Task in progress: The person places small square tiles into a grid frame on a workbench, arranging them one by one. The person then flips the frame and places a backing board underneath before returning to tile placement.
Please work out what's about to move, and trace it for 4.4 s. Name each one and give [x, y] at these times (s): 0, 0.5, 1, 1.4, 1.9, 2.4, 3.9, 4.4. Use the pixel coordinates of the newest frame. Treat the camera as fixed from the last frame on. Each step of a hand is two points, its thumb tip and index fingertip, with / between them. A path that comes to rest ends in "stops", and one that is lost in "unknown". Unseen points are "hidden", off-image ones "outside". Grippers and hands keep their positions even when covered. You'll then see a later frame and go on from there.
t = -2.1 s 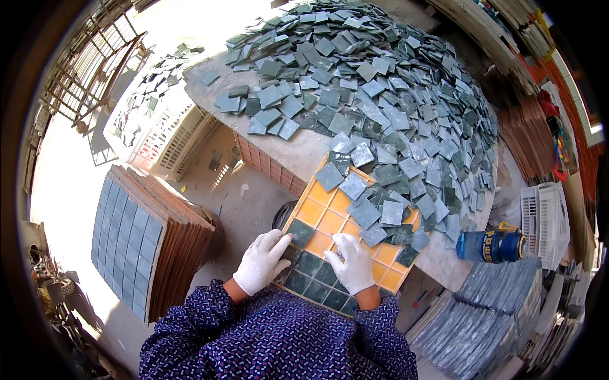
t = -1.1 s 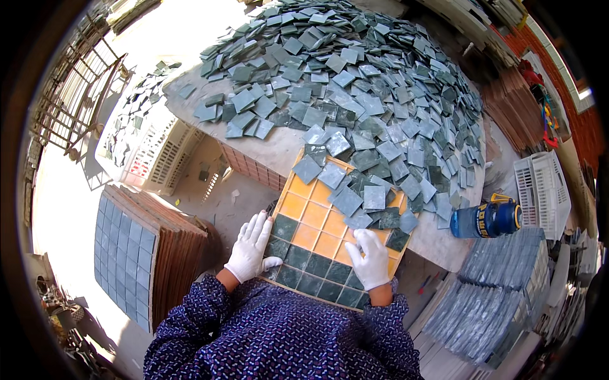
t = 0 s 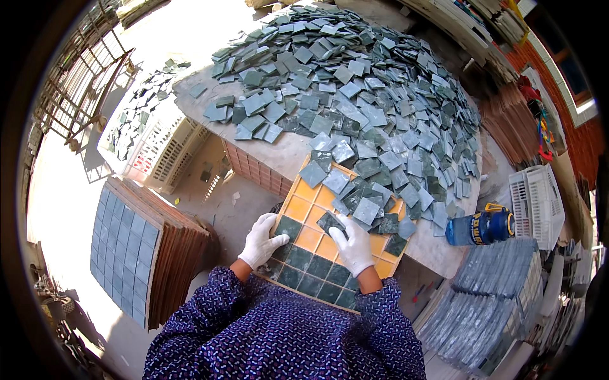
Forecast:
gray-green square tile: [330, 223] [307, 237] [314, 239] stops
gray-green square tile: [366, 211] [366, 211] [356, 219] [332, 248] stops
gray-green square tile: [360, 225] [360, 225] [360, 225] [360, 225] [356, 226] [352, 253] hidden hidden
mottled dark green tile: [388, 224] [388, 224] [388, 224] [388, 224] [388, 224] [388, 224] [365, 254] [364, 263]
left hand: [286, 238]/[280, 217] [280, 239]/[274, 216] [308, 264]/[309, 232] [302, 266]/[308, 240] [321, 260]/[335, 237] [324, 258]/[332, 233] [358, 246]/[362, 241] [350, 273]/[362, 255]
right hand: [331, 230]/[337, 215] [312, 247]/[313, 230] [346, 233]/[362, 212] [334, 244]/[335, 235] [350, 233]/[364, 218] [353, 253]/[353, 245] [381, 261]/[391, 242] [379, 261]/[389, 244]

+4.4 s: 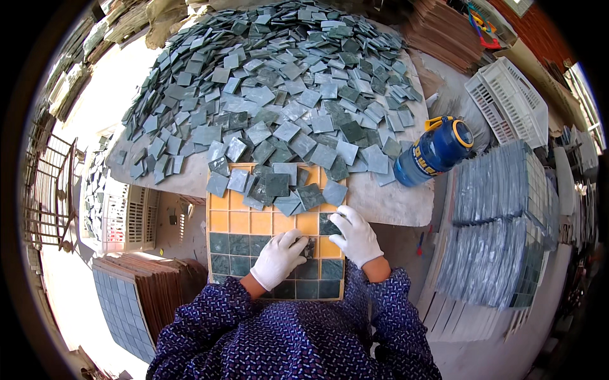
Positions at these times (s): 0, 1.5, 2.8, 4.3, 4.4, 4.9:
dark green square tile: [329, 224] [329, 224] [333, 215] [277, 239] [267, 262] [262, 263]
dark green square tile: [310, 196] [310, 196] [297, 202] [255, 235] stops
left hand: [304, 261]/[306, 239] [285, 270]/[287, 243] [293, 220]/[295, 194] [257, 265]/[263, 247] [268, 268]/[273, 256] [273, 274]/[275, 264]
right hand: [332, 237]/[333, 216] [345, 256]/[350, 251] [339, 223]/[346, 197] [294, 250]/[291, 218] [287, 270]/[277, 237] [277, 258]/[280, 254]

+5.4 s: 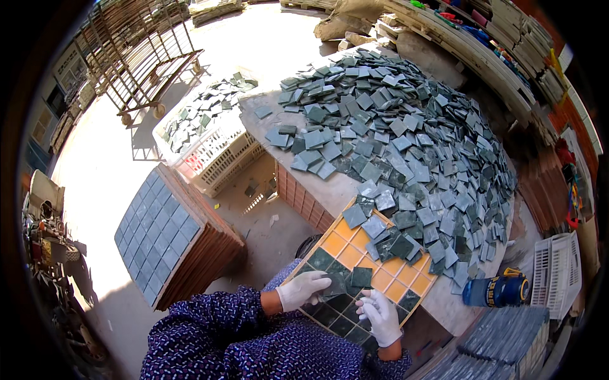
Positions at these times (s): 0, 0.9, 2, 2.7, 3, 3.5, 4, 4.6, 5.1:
dark green square tile: [402, 247] [402, 247] [406, 255] [397, 288] [393, 289] [387, 285] [380, 280] stops
dark green square tile: [384, 250] [384, 250] [385, 247] [362, 269] [362, 269] hidden hidden hidden [339, 273]
gray-green square tile: hidden [415, 247] [415, 247] [415, 247] [415, 247] [389, 238] [395, 237] [356, 248] hidden
blue-gray square tile: hidden hidden hidden [372, 247] [372, 247] [374, 247] [365, 242] [358, 243] [352, 243]
left hand: [328, 278]/[332, 282] [345, 277]/[349, 268] [377, 259]/[386, 236] [353, 278]/[365, 263] [355, 278]/[367, 263] [375, 264]/[369, 241] [362, 254]/[362, 234] [354, 253]/[356, 246] [226, 110]/[233, 111]
right hand: [366, 304]/[362, 295] [354, 288]/[362, 268] [397, 266]/[412, 248] [396, 297]/[400, 283] [392, 297]/[396, 284] [384, 247]/[396, 231] [394, 249]/[408, 230] [363, 267]/[375, 240] [372, 235]/[382, 221]

